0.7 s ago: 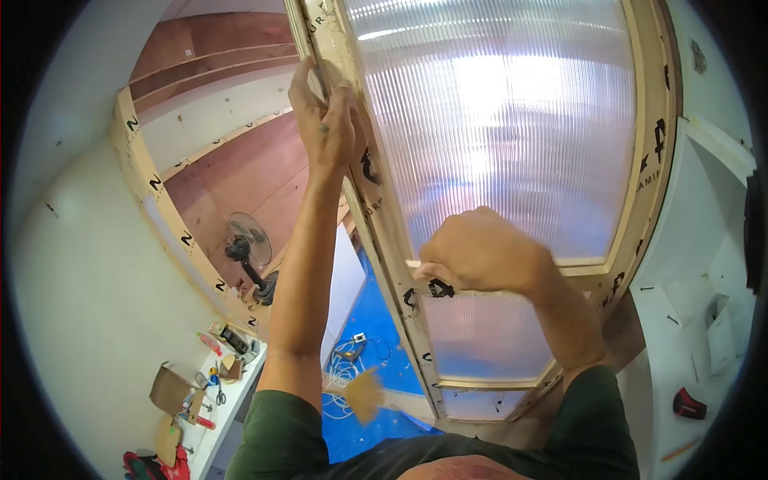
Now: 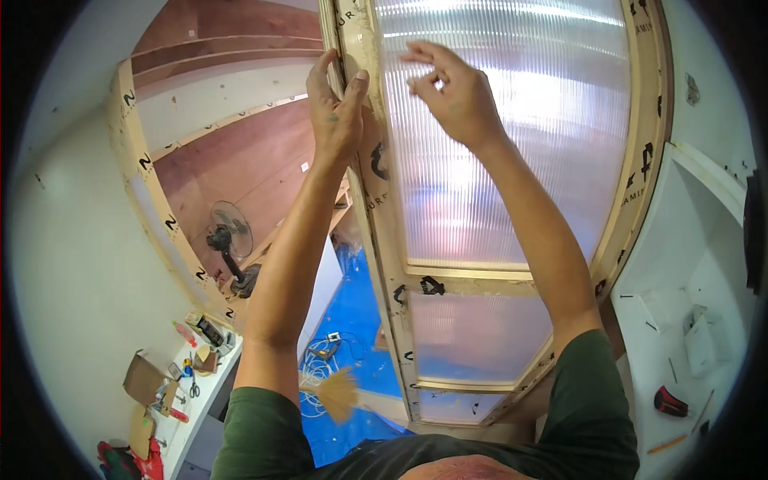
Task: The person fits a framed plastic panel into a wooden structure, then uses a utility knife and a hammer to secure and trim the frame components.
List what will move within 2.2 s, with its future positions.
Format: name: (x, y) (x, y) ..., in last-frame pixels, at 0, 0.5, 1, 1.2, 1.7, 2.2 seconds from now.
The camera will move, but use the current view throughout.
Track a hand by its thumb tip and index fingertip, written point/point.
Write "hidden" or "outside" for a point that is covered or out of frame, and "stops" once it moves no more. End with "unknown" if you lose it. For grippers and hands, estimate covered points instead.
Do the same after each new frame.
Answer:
wood-framed translucent plastic door panel: (498, 204) (489, 203) (484, 204) (484, 205) (478, 204) (471, 203)
right hand: (411, 85)/(405, 52) (388, 63)/(389, 31) (382, 51)/(390, 37) (383, 49)/(390, 38) (382, 45)/(383, 32) (383, 42)/(392, 34)

